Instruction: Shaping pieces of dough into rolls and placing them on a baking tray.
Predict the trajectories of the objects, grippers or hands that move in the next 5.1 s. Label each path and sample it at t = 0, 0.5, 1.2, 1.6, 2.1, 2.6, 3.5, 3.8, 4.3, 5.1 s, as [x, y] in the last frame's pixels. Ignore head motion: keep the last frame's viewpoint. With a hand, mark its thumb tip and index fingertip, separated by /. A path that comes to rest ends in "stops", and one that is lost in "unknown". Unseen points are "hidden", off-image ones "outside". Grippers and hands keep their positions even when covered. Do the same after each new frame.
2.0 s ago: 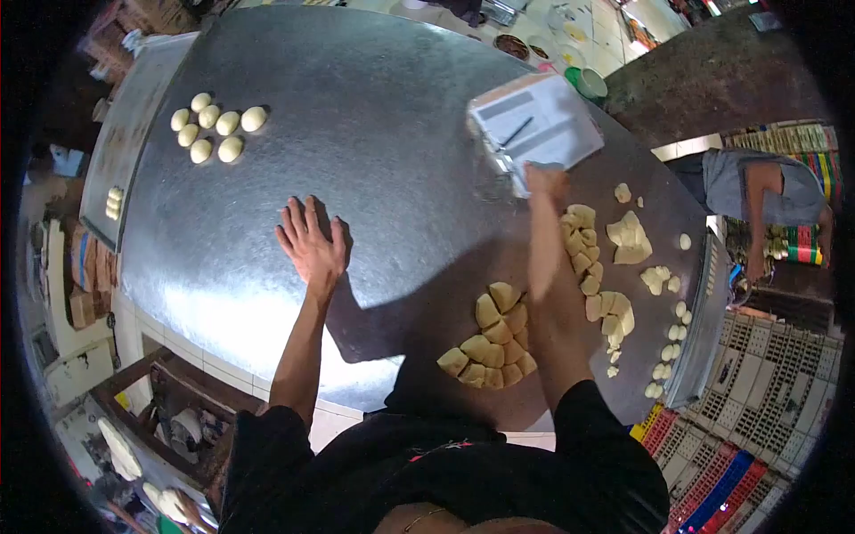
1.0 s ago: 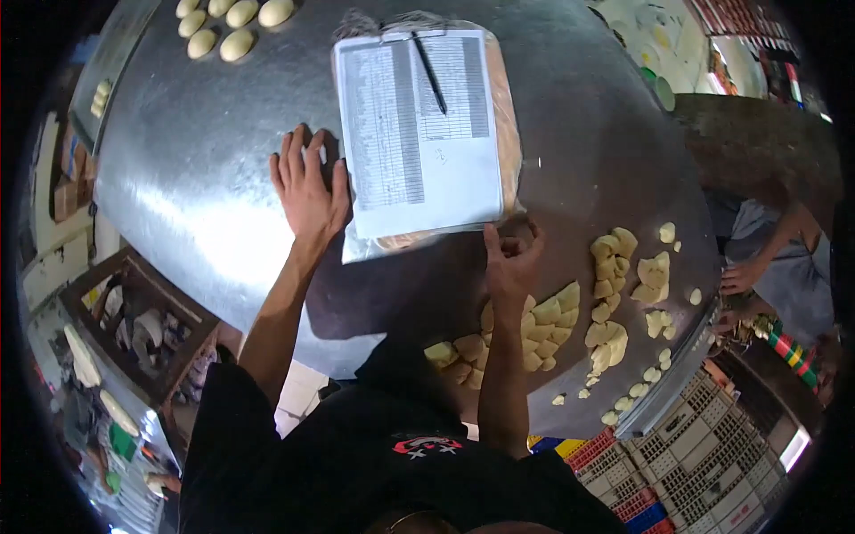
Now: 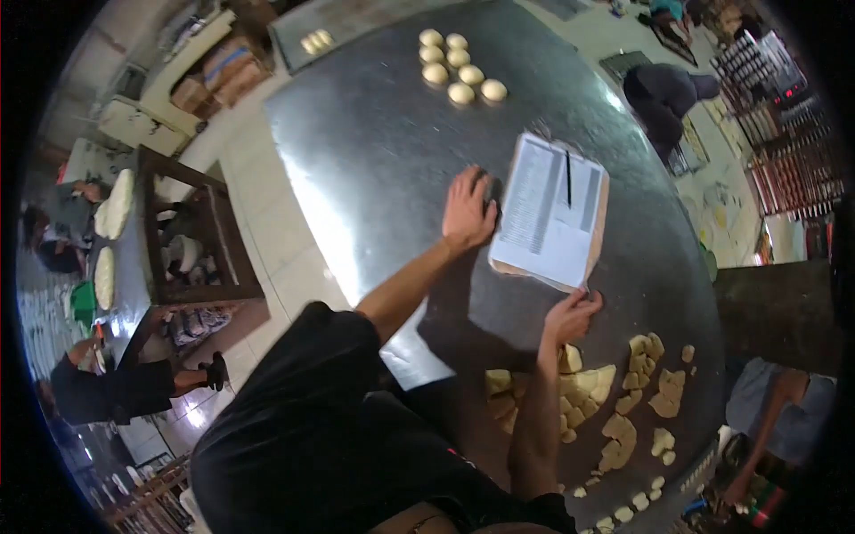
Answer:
piece of dough: hidden hidden hidden hidden hidden hidden [609, 439] [609, 439] [609, 439] [554, 432]
left hand: [494, 204]/[488, 175] [334, 370]/[327, 358] [492, 110]/[491, 74] [495, 99]/[488, 81] [468, 56]/[466, 37] [495, 132]/[507, 109] [513, 433]/[533, 412] [511, 474]/[534, 461] [539, 472]/[556, 457] [557, 439]/[555, 426]
right hand: [582, 289]/[598, 293] [503, 349]/[511, 340] [483, 367]/[494, 359] [436, 351]/[446, 349] [455, 323]/[466, 322] [443, 338]/[456, 337] [556, 478]/[567, 478] [578, 477]/[589, 476] [570, 467]/[594, 458] [586, 478]/[592, 478]

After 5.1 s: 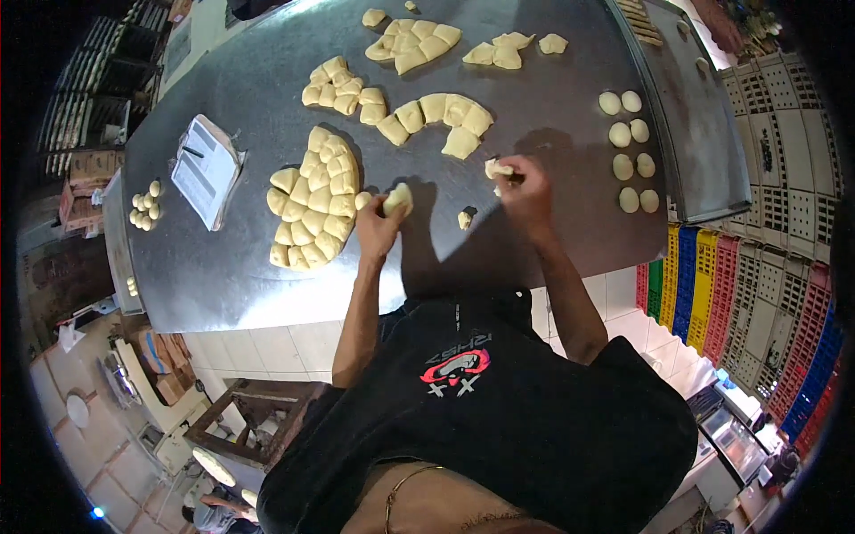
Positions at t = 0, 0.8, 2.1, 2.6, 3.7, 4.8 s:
piece of dough: [398, 202] [484, 175] [407, 286] hidden [431, 286] [175, 244]
piece of dough: [461, 143] [461, 143] [555, 255] [570, 224] [487, 223] hidden
small dough scrap: [496, 168] [519, 148] [503, 190] stops
left hand: [409, 201]/[400, 197] [484, 185]/[473, 166] [413, 272]/[400, 259] [410, 261]/[402, 248] [448, 273]/[429, 251] [170, 244]/[156, 269]
right hand: [499, 175]/[502, 166] [516, 151]/[523, 143] [546, 235]/[563, 226] [556, 207]/[565, 205] [486, 229]/[490, 208] [505, 218]/[514, 207]

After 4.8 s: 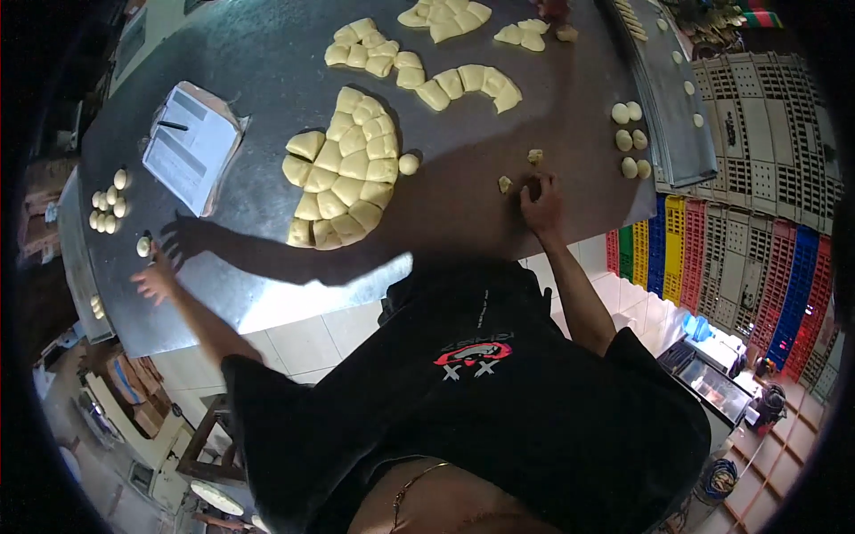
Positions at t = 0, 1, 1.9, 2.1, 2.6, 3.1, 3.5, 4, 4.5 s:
piece of dough: [144, 246] [150, 274] stops
piece of dough: [505, 96] [538, 226] [503, 154] [527, 157] [532, 200] [548, 170] [561, 146] [548, 137] [535, 159]
piece of dough: [472, 77] hidden hidden [470, 260] [515, 218] [484, 210] [457, 205] [423, 198] hidden
left hand: [136, 248]/[121, 283] [478, 116]/[488, 110] [436, 255]/[435, 251] [460, 255]/[462, 245] [503, 217]/[500, 207] [454, 179]/[428, 170] [427, 197]/[417, 186] [421, 187]/[413, 183] [450, 185]/[443, 182]
right hand: [521, 185]/[529, 175] [521, 228]/[520, 213] [507, 162]/[510, 145] [512, 156]/[519, 140] [525, 199]/[517, 190] [525, 146]/[535, 139] [540, 141]/[550, 140] [527, 134]/[535, 133] [516, 144]/[522, 146]

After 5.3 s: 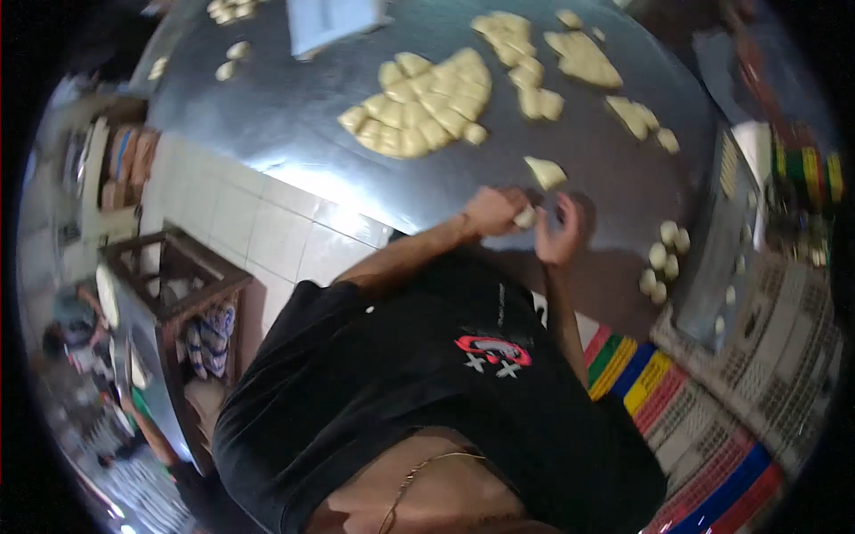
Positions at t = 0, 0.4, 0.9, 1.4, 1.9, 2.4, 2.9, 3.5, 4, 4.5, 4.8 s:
piece of dough: [525, 216] [393, 111] [269, 39] stops
piece of dough: hidden [156, 7] [277, 21] stops
piece of dough: [545, 171] [545, 171] [545, 171] [543, 180] [564, 200] [576, 210] stops
piece of dough: [530, 103] [530, 103] [530, 103] [530, 103] [497, 184] [513, 189] [537, 197] stops
small dough ball: [474, 133] [474, 133] [474, 133] [474, 133] [474, 133] [480, 155] [561, 245] [495, 173] [560, 248] [426, 181] [497, 109]
left hand: [519, 226]/[520, 202] outside [319, 56]/[295, 53] [527, 143]/[524, 111] [509, 191]/[499, 176] [468, 187]/[454, 166] [560, 259]/[562, 245] [493, 175]/[493, 158] [564, 249]/[561, 227] [522, 195]/[534, 165] [511, 151]/[521, 120]
right hand: [539, 213]/[559, 197] [560, 219]/[569, 211] [556, 225]/[571, 219] [538, 196]/[548, 181] [554, 206]/[559, 191] [479, 161]/[482, 146] [568, 270]/[571, 255] [574, 198]/[583, 182] [561, 263]/[572, 248] [645, 332]/[654, 319] [666, 230]/[685, 222]

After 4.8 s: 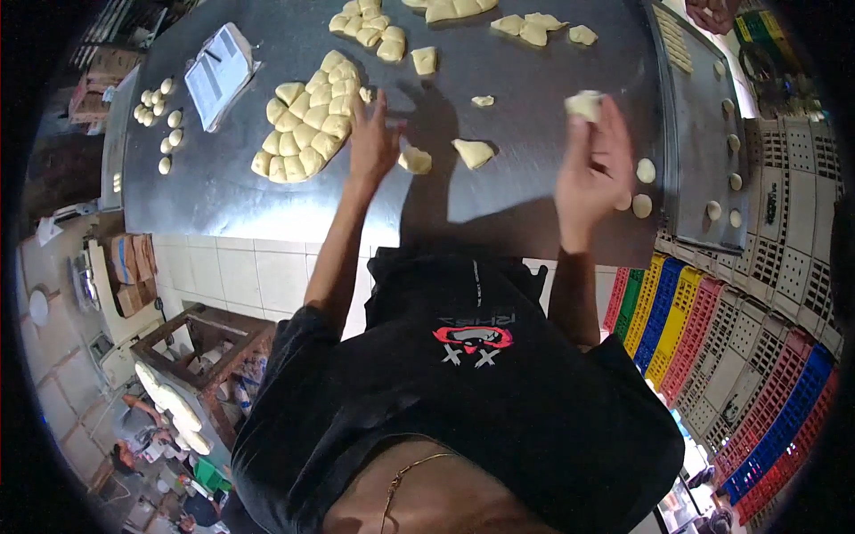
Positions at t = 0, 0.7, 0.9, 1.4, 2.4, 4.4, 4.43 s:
piece of dough: [473, 152] [466, 187] [524, 205] [517, 180] [495, 182] [185, 131] [185, 131]
piece of dough: [415, 160] [410, 181] [409, 186] hidden hidden [134, 180] [134, 180]
left hand: [398, 126]/[390, 93] [475, 118]/[474, 113] [422, 194]/[413, 171] [415, 201]/[409, 184] [432, 198]/[432, 179] [148, 238]/[151, 235] [145, 229]/[147, 225]
right hand: [575, 124]/[596, 104] [473, 191]/[470, 177] [513, 206]/[524, 192] [507, 167]/[518, 168] [489, 181]/[493, 174] [186, 143]/[195, 133] [191, 148]/[201, 139]

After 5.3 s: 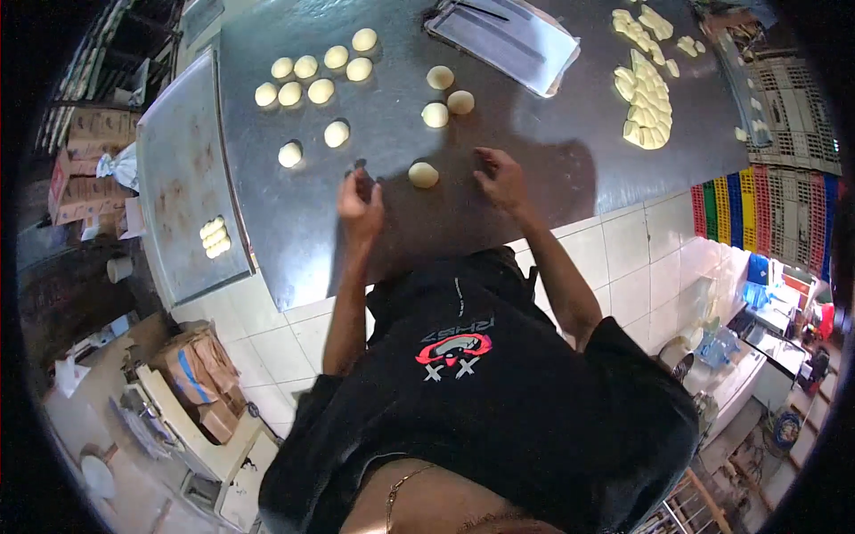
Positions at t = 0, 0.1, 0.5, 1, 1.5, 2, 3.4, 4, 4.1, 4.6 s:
piece of dough: [436, 115] [436, 115] [436, 115] [436, 115] [436, 115] [436, 115] [484, 166] [439, 141] [433, 138] [404, 125]
piece of dough: [423, 175] [423, 175] [438, 171] [564, 83] [533, 122] hidden [375, 146] stops
left hand: [381, 186]/[361, 167] [408, 185]/[387, 168] [413, 198]/[401, 181] [505, 112]/[496, 103] [512, 131]/[510, 150] [396, 134]/[375, 115] [492, 148]/[489, 159] [440, 138]/[432, 132] [462, 162]/[457, 151] [415, 135]/[399, 121]
right hand: [475, 174]/[475, 150] [505, 162]/[506, 147] [653, 121]/[652, 122] [646, 82]/[646, 79] [525, 160]/[522, 151] [539, 158]/[530, 156] [504, 168]/[499, 161] [632, 134]/[631, 130] [670, 136]/[670, 135] [662, 154]/[665, 148]

